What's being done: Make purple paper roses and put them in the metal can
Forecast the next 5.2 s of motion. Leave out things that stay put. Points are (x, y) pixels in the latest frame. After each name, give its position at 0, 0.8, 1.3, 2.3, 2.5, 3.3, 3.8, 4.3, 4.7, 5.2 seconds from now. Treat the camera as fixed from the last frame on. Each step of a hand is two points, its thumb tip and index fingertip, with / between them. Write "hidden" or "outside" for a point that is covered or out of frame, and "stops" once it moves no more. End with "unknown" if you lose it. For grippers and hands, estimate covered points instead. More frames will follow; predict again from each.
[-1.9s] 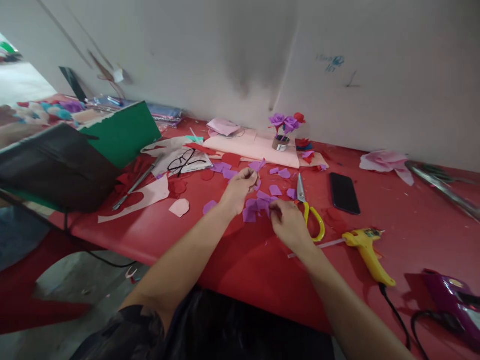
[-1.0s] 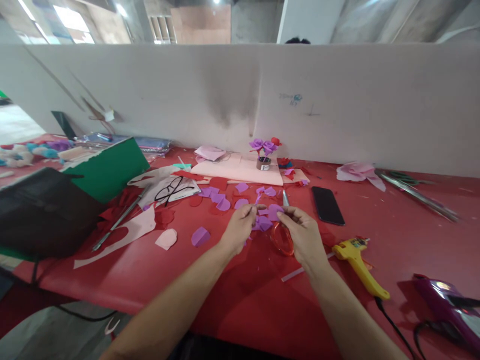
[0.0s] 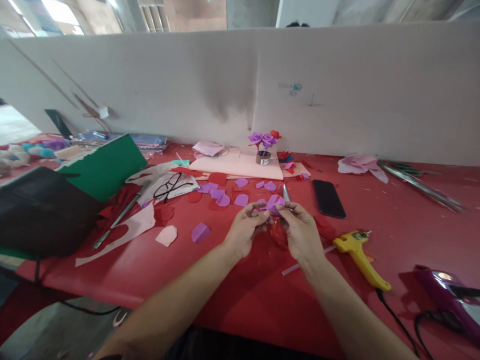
yellow hot glue gun: (357, 253) (357, 253) (357, 253) (357, 253) (354, 249) (296, 289) (248, 282) (247, 277) (255, 275) (261, 274)
purple paper petal: (275, 205) (274, 204) (274, 204) (256, 217) (249, 228) (240, 257) (238, 261) stops
thin stem with purple paper bud: (265, 208) (265, 205) (265, 205) (253, 201) (247, 213) hidden hidden hidden hidden hidden
left hand: (272, 212)/(266, 206) (269, 210)/(265, 206) (270, 210)/(266, 204) (268, 214)/(262, 214) (262, 228)/(257, 225) (239, 255)/(236, 257) (233, 256)/(236, 256) stops
right hand: (278, 206)/(282, 204) (274, 208)/(276, 207) (275, 209)/(277, 207) (316, 237)/(317, 228) (361, 264)/(364, 248) (310, 290)/(310, 286) (270, 289)/(280, 311) (266, 285)/(283, 311) (271, 285)/(290, 316) (275, 284)/(297, 318)

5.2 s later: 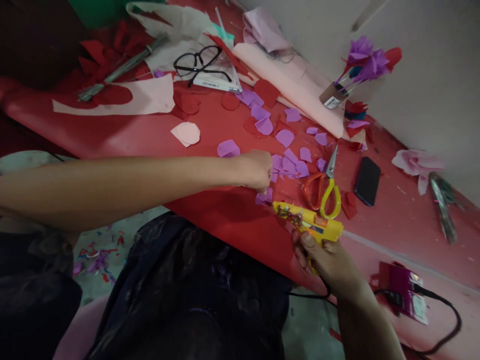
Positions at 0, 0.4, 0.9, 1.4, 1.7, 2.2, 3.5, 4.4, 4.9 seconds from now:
yellow hot glue gun: (309, 224) (314, 225) (316, 226) (299, 222) (305, 224) (332, 234) (414, 242) stops
purple paper petal: (263, 197) (263, 198) (263, 198) (263, 196) (264, 197) (262, 198) (338, 150) (367, 158) (369, 160)
thin stem with purple paper bud: hidden hidden hidden hidden hidden hidden (329, 149) (372, 143) (366, 149)
left hand: (259, 192)/(268, 189) (260, 193)/(265, 192) (261, 192)/(262, 189) (260, 192)/(264, 190) (261, 193)/(263, 189) (261, 194)/(263, 191) (335, 171)/(337, 149) (364, 159)/(344, 162) (359, 162)/(340, 164)
right hand: (299, 233)/(301, 261) (304, 230)/(303, 251) (302, 234)/(306, 263) (289, 231)/(291, 255) (294, 232)/(295, 259) (315, 238)/(306, 255) (336, 162)/(324, 162) (388, 158)/(377, 152) (396, 157)/(381, 152)

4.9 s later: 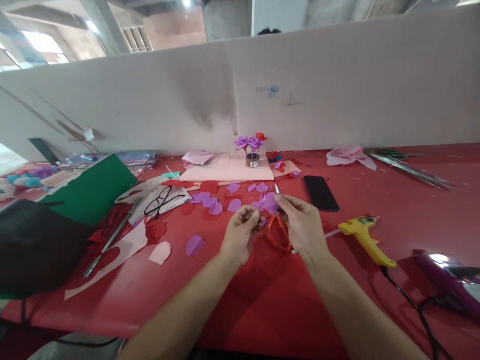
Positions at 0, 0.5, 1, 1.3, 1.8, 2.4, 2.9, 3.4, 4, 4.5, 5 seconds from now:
thin stem with purple paper bud: (261, 201) (260, 200) (264, 203) (265, 204) (264, 206) (263, 204) (262, 205) (260, 206) (263, 209) (263, 213) (263, 213)
right hand: (277, 197)/(274, 195) (278, 196)/(277, 195) (278, 196)/(277, 195) (276, 197)/(275, 195) (276, 198)/(273, 195) (273, 200)/(273, 200) (270, 203)/(268, 203) (269, 203)/(267, 204) (265, 207)/(266, 203) stops

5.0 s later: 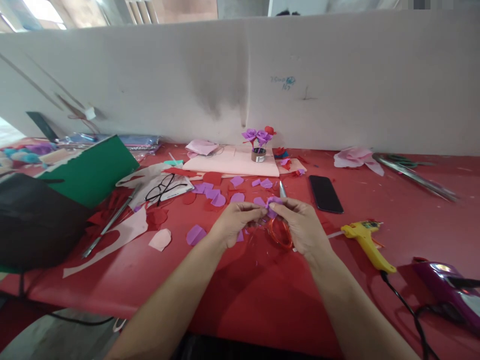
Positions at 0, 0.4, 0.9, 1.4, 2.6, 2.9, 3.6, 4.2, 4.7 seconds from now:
right hand: (270, 205)/(269, 200) (271, 206)/(269, 202) (268, 209)/(269, 199) (268, 210)/(269, 200) (269, 207)/(273, 188) (269, 209)/(269, 192) (270, 207)/(275, 193) (271, 208)/(273, 192) (270, 208)/(271, 198)

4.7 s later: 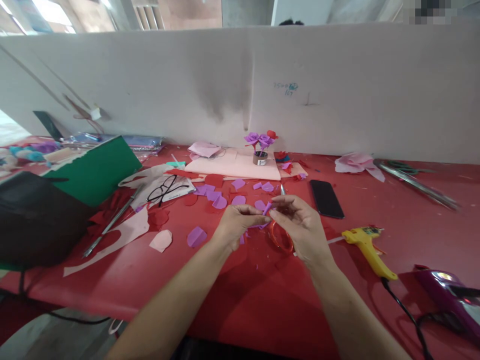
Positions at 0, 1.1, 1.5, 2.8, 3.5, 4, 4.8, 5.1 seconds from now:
left hand: (272, 219)/(263, 217) (274, 216)/(273, 217) (273, 215)/(274, 215) (273, 218)/(271, 218) (274, 220)/(274, 218) stops

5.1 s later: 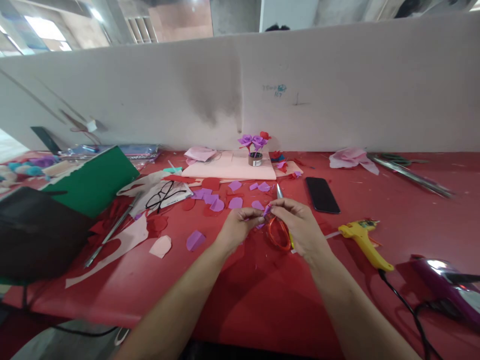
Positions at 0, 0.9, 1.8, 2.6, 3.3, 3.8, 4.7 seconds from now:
thin stem with purple paper bud: (265, 212) (264, 212) (261, 208) (262, 207) (260, 205) stops
left hand: (271, 220)/(270, 219) (267, 218)/(265, 224) (259, 211)/(260, 216) (258, 210)/(260, 212) (264, 210)/(261, 220) (252, 205)/(250, 203) (257, 207)/(257, 205)
right hand: (271, 208)/(269, 208) (272, 208)/(271, 207) (270, 207)/(271, 208) (270, 208)/(269, 206) (259, 211)/(258, 209) stops

